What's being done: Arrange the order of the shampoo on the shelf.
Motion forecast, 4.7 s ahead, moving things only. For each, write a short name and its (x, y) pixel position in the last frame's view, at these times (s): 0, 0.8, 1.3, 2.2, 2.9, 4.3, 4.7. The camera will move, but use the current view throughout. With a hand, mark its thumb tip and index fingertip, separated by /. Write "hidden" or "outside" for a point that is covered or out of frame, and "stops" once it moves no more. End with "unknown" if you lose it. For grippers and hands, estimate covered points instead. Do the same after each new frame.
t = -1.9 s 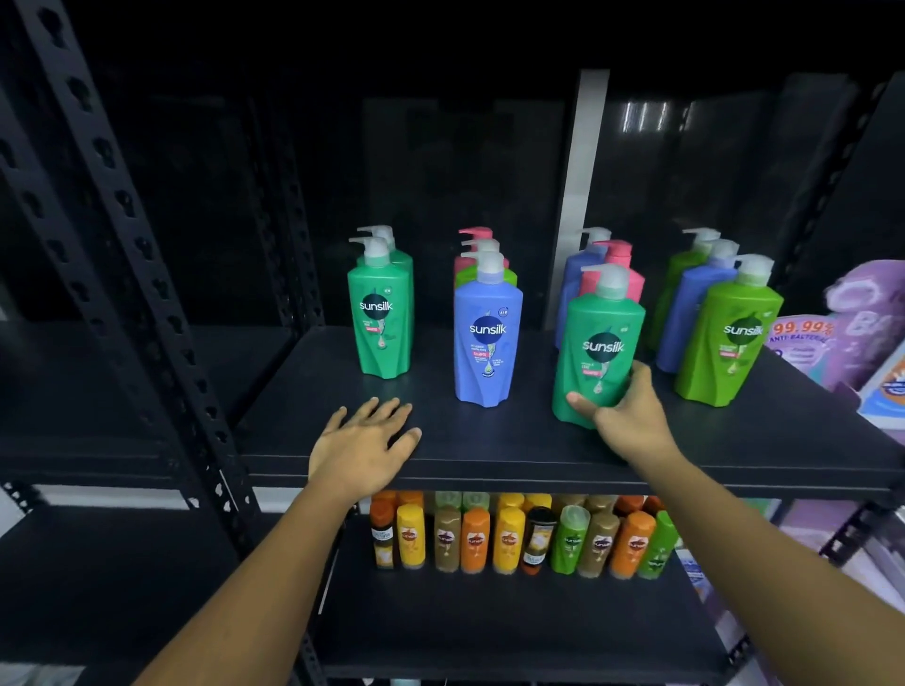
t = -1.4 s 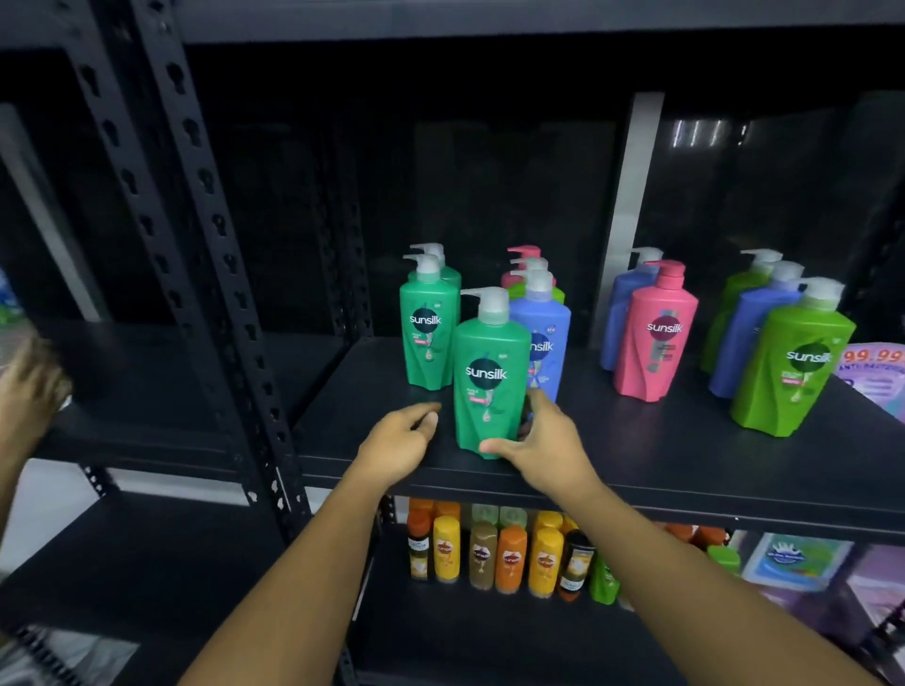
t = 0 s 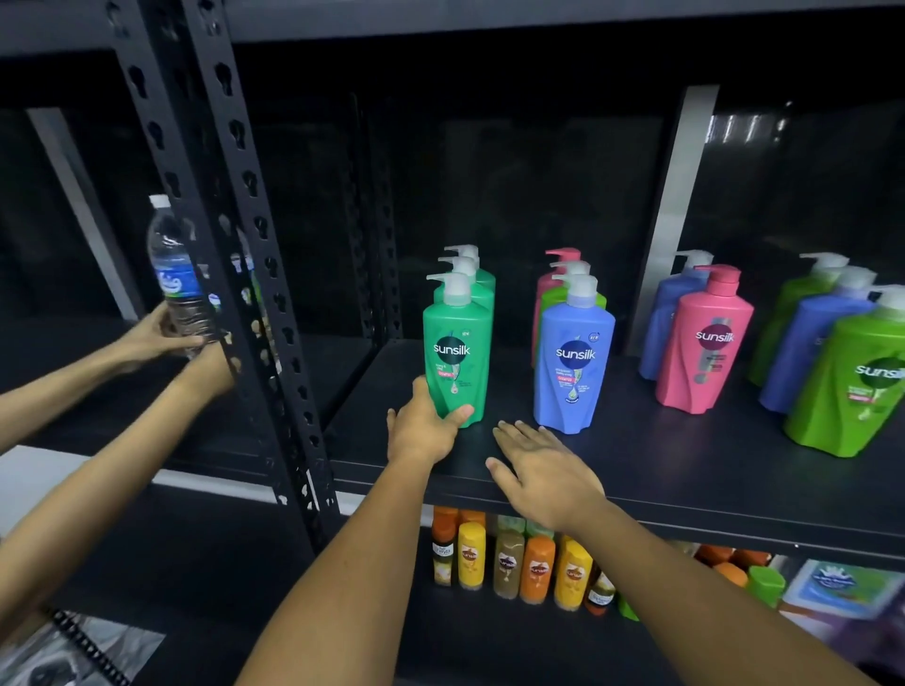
blue Sunsilk pump bottle: (573, 364) (573, 364) (577, 363) (566, 361) (580, 371) (854, 416) (862, 415)
lime green Sunsilk pump bottle: (552, 298) (552, 298) (552, 298) (591, 303) (669, 382) outside outside
left hand: (465, 403)/(437, 386) (493, 448)/(496, 430) (577, 420)/(537, 378) (562, 418)/(536, 395) (573, 430)/(549, 385) (818, 471)/(787, 416) (820, 463)/(793, 428)
right hand: (491, 457)/(496, 423) (527, 451)/(522, 430) (594, 459)/(607, 422) (578, 393)/(574, 358) (655, 428)/(673, 398) outside outside

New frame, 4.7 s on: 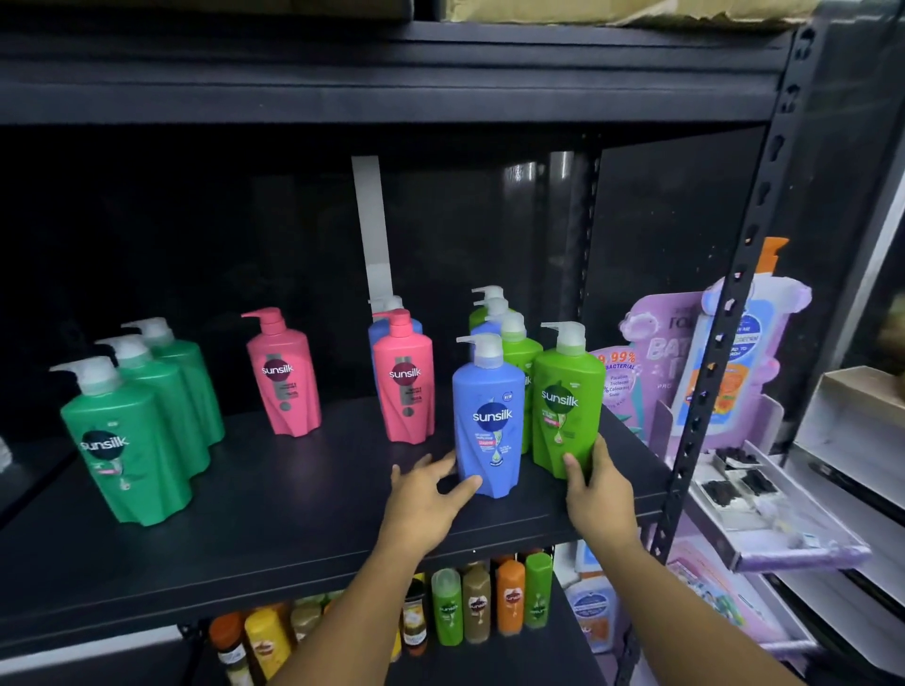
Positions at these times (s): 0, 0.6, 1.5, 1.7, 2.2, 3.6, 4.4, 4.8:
pink Sunsilk pump bottle: (404, 383) (404, 383) (404, 383) (405, 382) (402, 389) (278, 403) stops
left hand: (475, 471)/(466, 442) (471, 471)/(470, 453) (396, 424)/(364, 402) (421, 406)/(390, 393) (426, 430)/(386, 403) (285, 456)/(270, 435) (282, 449)/(269, 457) (310, 491)/(313, 473)
right hand: (570, 456)/(585, 440) (515, 498)/(523, 476) (402, 505)/(418, 463) (402, 507)/(417, 464) (401, 506)/(416, 464) (340, 509)/(357, 468) (337, 508)/(353, 467) (341, 510)/(360, 473)

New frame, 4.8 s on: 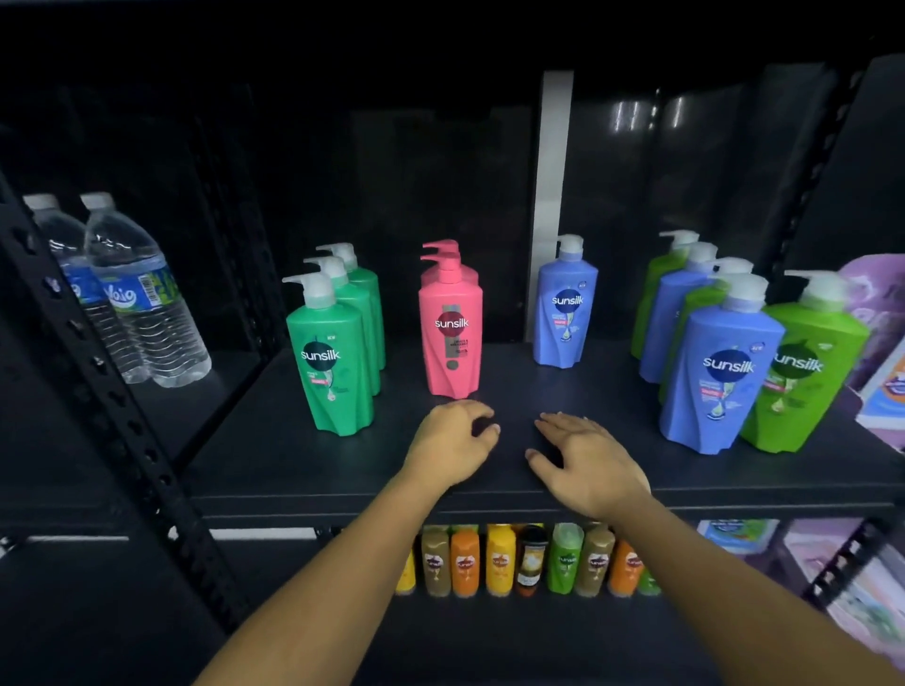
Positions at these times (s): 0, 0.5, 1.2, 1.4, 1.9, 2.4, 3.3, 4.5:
blue Sunsilk pump bottle: (721, 375) (721, 375) (649, 362) (611, 349) (576, 329) (572, 327) (635, 292) (635, 292)
left hand: (494, 426)/(490, 410) (534, 437)/(527, 410) (534, 438)/(526, 410) (534, 437)/(526, 410) (534, 438)/(526, 410) (534, 434)/(527, 408) (628, 413)/(625, 380) (656, 307)/(631, 289)
right hand: (530, 449)/(537, 416) (627, 435)/(634, 415) (627, 409)/(687, 375) (595, 395)/(646, 357) (562, 375)/(604, 339) (561, 371)/(596, 348) (662, 445)/(668, 412) (668, 441)/(667, 408)

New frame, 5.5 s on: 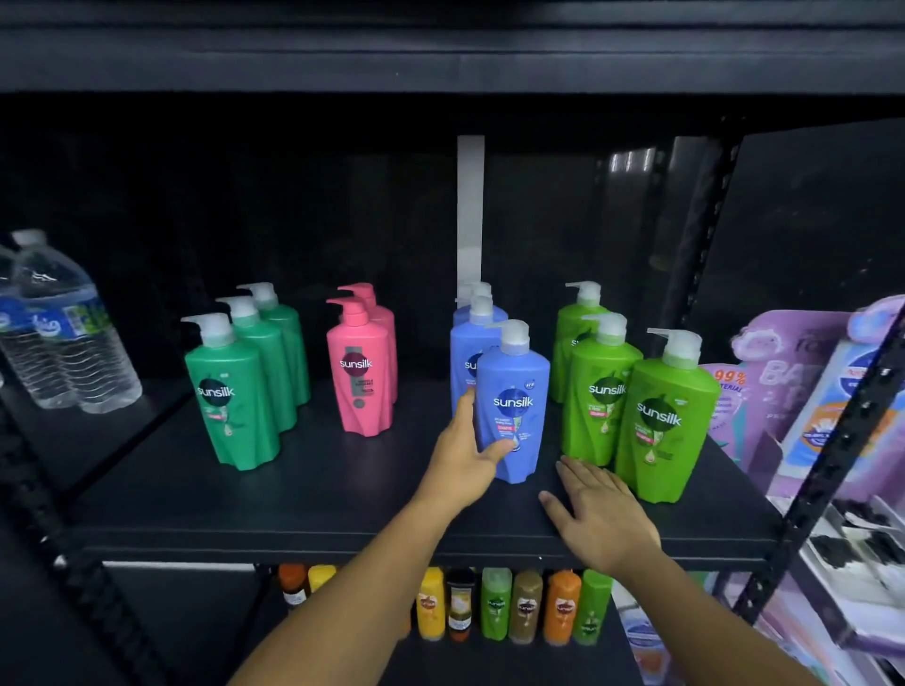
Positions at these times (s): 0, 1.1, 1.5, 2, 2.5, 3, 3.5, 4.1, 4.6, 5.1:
lime green Sunsilk pump bottle: (666, 426) (666, 426) (666, 426) (665, 421) (655, 422) (651, 422) (651, 423) (641, 417) (611, 398) (608, 397)
blue Sunsilk pump bottle: (512, 410) (483, 398) stops
lime green Sunsilk pump bottle: (598, 397) (598, 397) (598, 397) (598, 397) (598, 397) (591, 381) (591, 371) (580, 361) stops
left hand: (511, 444)/(488, 388) (515, 485)/(511, 456) (558, 496)/(553, 464) (557, 495)/(553, 461) (583, 464)/(557, 405) (582, 429)/(571, 393) (583, 419)/(567, 391) (577, 462)/(560, 434) (578, 459)/(563, 421) (578, 459)/(565, 419)
right hand: (545, 488)/(558, 453) (546, 492)/(555, 457) (568, 513)/(566, 488) (626, 474)/(694, 459) (622, 471)/(666, 445) (625, 477)/(653, 441) (625, 480)/(651, 439) (625, 480)/(652, 438) (601, 444)/(624, 424) (600, 445)/(626, 419)

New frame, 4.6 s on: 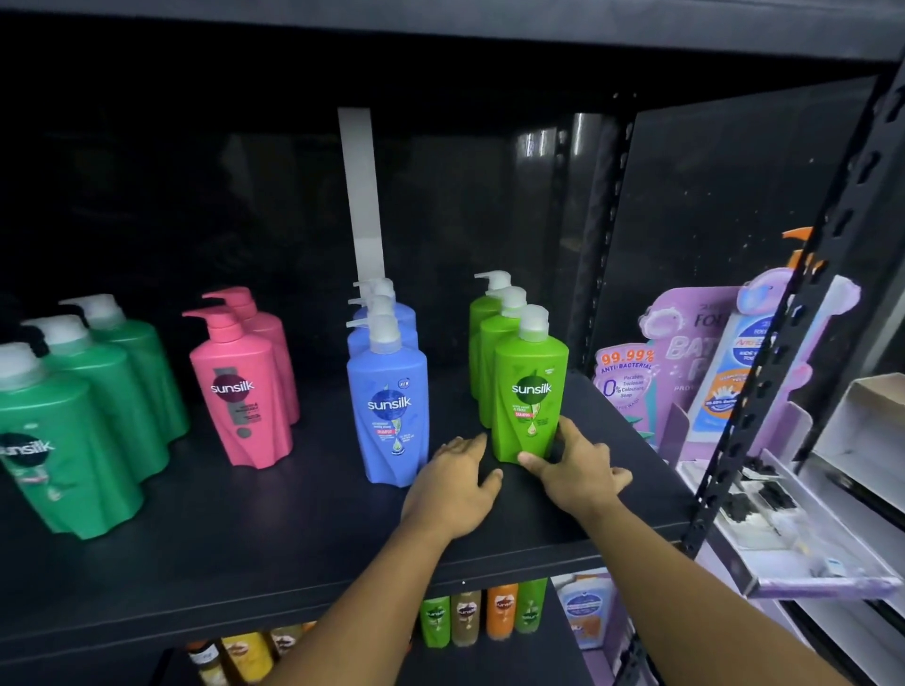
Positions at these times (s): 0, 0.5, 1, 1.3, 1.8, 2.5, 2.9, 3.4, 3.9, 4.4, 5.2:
blue Sunsilk pump bottle: (363, 337) (363, 337) (363, 337) (363, 337) (363, 337) (362, 349) (363, 349) (366, 350) (365, 350) (368, 360) (368, 360)
left hand: (498, 465)/(481, 424) (498, 465)/(483, 422) (496, 468)/(487, 435) (451, 514)/(449, 475) (343, 502)/(336, 465) (356, 410)/(365, 385) (350, 434)/(360, 407) (372, 411)/(370, 377) (370, 411)/(362, 385) (270, 462)/(274, 453) (247, 456)/(216, 420)
right hand: (521, 445)/(543, 420) (520, 446)/(545, 415) (529, 449)/(562, 427) (495, 483)/(505, 469) (383, 477)/(442, 420) (387, 473)/(425, 420) (388, 476)/(425, 424) (389, 474)/(422, 424) (389, 473)/(424, 424) (387, 477)/(425, 431) (390, 473)/(421, 446)

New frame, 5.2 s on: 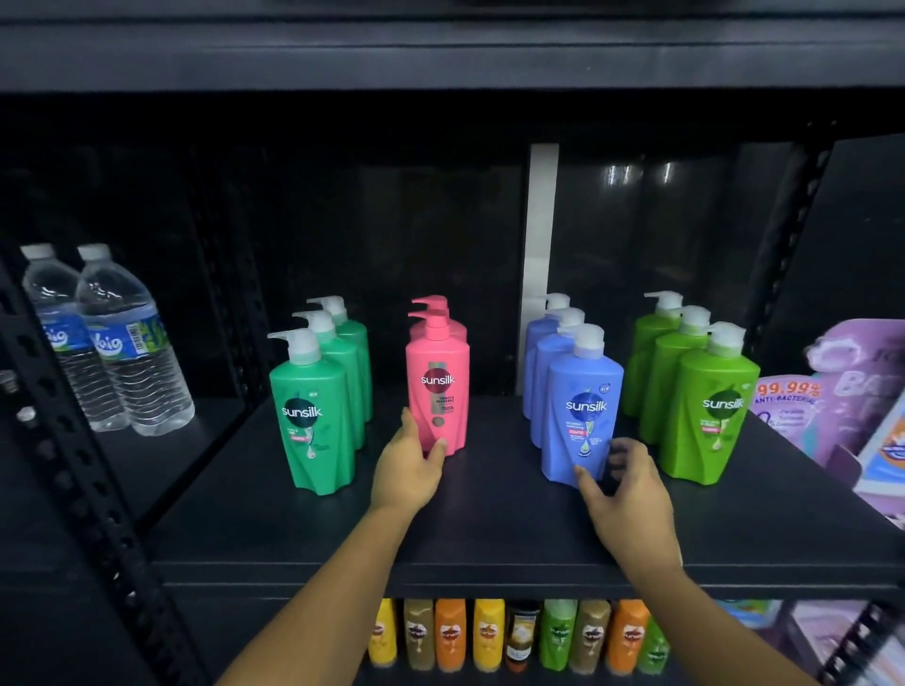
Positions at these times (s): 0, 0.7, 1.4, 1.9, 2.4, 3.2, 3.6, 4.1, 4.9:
left hand: (440, 443)/(410, 409) (330, 522)/(323, 525) (343, 469)/(299, 454) (363, 607)/(357, 565) outside outside outside outside outside
right hand: (579, 472)/(609, 450) (471, 537)/(469, 497) (462, 537)/(462, 496) (476, 621)/(472, 557) outside outside outside outside outside

